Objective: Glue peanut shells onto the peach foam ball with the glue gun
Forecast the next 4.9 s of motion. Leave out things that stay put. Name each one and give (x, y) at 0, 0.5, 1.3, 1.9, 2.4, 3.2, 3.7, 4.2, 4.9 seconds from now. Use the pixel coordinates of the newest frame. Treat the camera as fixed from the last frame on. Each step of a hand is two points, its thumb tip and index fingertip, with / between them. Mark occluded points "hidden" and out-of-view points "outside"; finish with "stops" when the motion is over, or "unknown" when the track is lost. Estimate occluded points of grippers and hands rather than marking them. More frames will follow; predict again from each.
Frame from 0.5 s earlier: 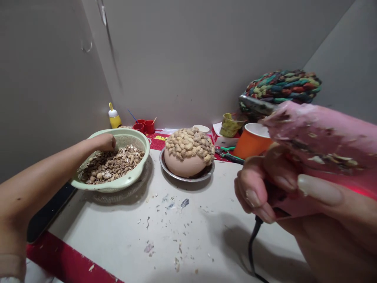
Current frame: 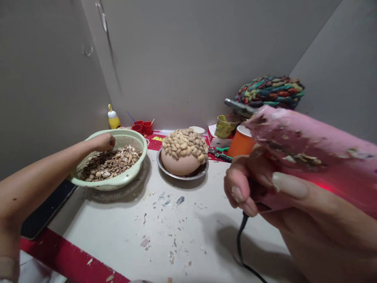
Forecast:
pink hot glue gun: (312, 153) (306, 152) (246, 154) (232, 160) (232, 163) (217, 156) (281, 63) (247, 120) (217, 171)
peanut shell piece: hidden hidden (134, 133) (123, 136) (133, 133) (176, 156) (211, 250) (190, 195) (188, 182)
left hand: (117, 150)/(117, 146) (134, 145)/(132, 142) (137, 133)/(132, 134) (128, 137)/(122, 136) (137, 133)/(132, 136) (177, 151)/(166, 146) (204, 242)/(208, 244) (188, 192)/(178, 188) (186, 172)/(185, 177)
right hand: (255, 170)/(244, 197) (258, 174)/(237, 197) (219, 166)/(204, 186) (207, 172)/(199, 190) (201, 178)/(205, 189) (189, 169)/(193, 168) (212, 91)/(223, 99) unknown

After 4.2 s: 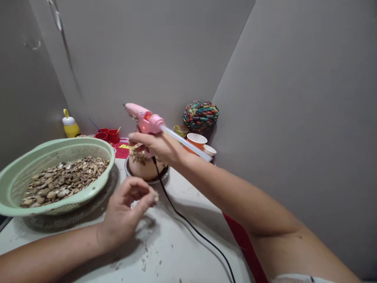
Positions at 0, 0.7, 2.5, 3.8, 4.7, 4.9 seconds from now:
pink hot glue gun: (190, 133) (176, 173) (208, 160) (215, 163) (183, 175) (184, 177)
peanut shell piece: (156, 199) (154, 187) hidden (156, 182) (166, 185) (165, 185)
left hand: (154, 197)/(146, 194) (152, 178)/(151, 183) (140, 266)/(141, 276) (161, 178)/(150, 176) (168, 185)/(161, 183) (168, 187)/(161, 183)

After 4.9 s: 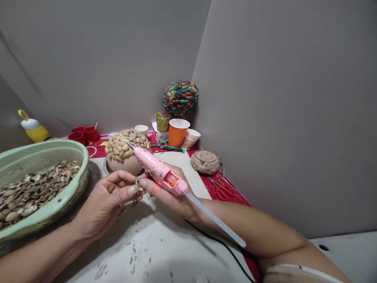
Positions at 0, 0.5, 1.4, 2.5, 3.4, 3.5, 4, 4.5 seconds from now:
pink hot glue gun: (160, 171) (159, 172) (178, 166) (159, 206) (157, 203) (158, 203) (157, 200) (158, 196)
peanut shell piece: (139, 185) (138, 189) (123, 172) (113, 167) stops
left hand: (141, 187)/(135, 183) (137, 189)/(130, 184) (121, 175)/(110, 165) (115, 174)/(94, 168) (118, 173)/(100, 167) (119, 173)/(101, 167) (115, 174)/(99, 167) (113, 173)/(97, 164)
right hand: (137, 185)/(143, 184) (135, 187)/(143, 186) (151, 180)/(161, 188) (137, 218)/(161, 206) (136, 214)/(161, 203) (137, 211)/(161, 203) (138, 210)/(162, 199) (140, 202)/(163, 197)

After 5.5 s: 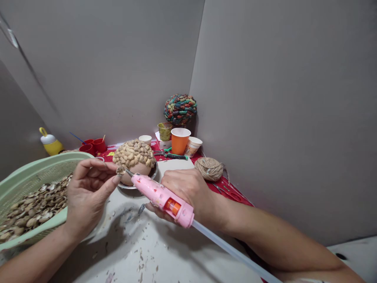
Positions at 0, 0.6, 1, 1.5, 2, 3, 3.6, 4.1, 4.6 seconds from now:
pink hot glue gun: (161, 199) (161, 201) (160, 201) (160, 200) (159, 199) (159, 193) (162, 191) (172, 160) (165, 167)
peanut shell piece: (120, 171) (124, 171) (126, 173) (124, 171) (123, 170) (121, 170) (116, 169) (128, 174) (142, 183)
left hand: (120, 175)/(104, 167) (123, 176)/(107, 168) (125, 177)/(110, 170) (124, 176)/(109, 169) (122, 174)/(107, 167) (121, 174)/(102, 164) (116, 170)/(98, 160) (129, 173)/(118, 165) (144, 184)/(130, 175)
right hand: (146, 203)/(168, 199) (144, 208)/(167, 200) (144, 209)/(166, 201) (145, 208)/(167, 202) (147, 205)/(168, 201) (146, 196)/(166, 195) (148, 196)/(168, 192) (153, 173)/(151, 171) (145, 183)/(151, 184)

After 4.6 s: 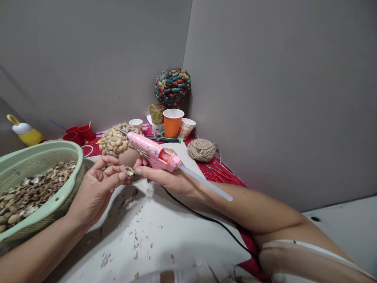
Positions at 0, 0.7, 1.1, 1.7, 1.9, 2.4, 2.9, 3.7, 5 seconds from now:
pink hot glue gun: (153, 152) (149, 155) (149, 156) (150, 156) (150, 156) (154, 151) (142, 136) (129, 120) (132, 121)
peach foam ball partly covered in shells: (120, 144) (120, 144) (120, 144) (120, 144) (120, 144) (120, 144) (120, 148) (121, 151) (125, 150)
peanut shell piece: (129, 171) (132, 173) (133, 173) (131, 173) (131, 172) (124, 169) (107, 156) (87, 152) (117, 153)
left hand: (131, 172)/(117, 164) (130, 174)/(118, 168) (131, 176)/(118, 168) (131, 173)/(119, 162) (130, 173)/(121, 163) (123, 168)/(117, 157) (107, 158)/(100, 145) (88, 155)/(79, 144) (118, 153)/(108, 152)

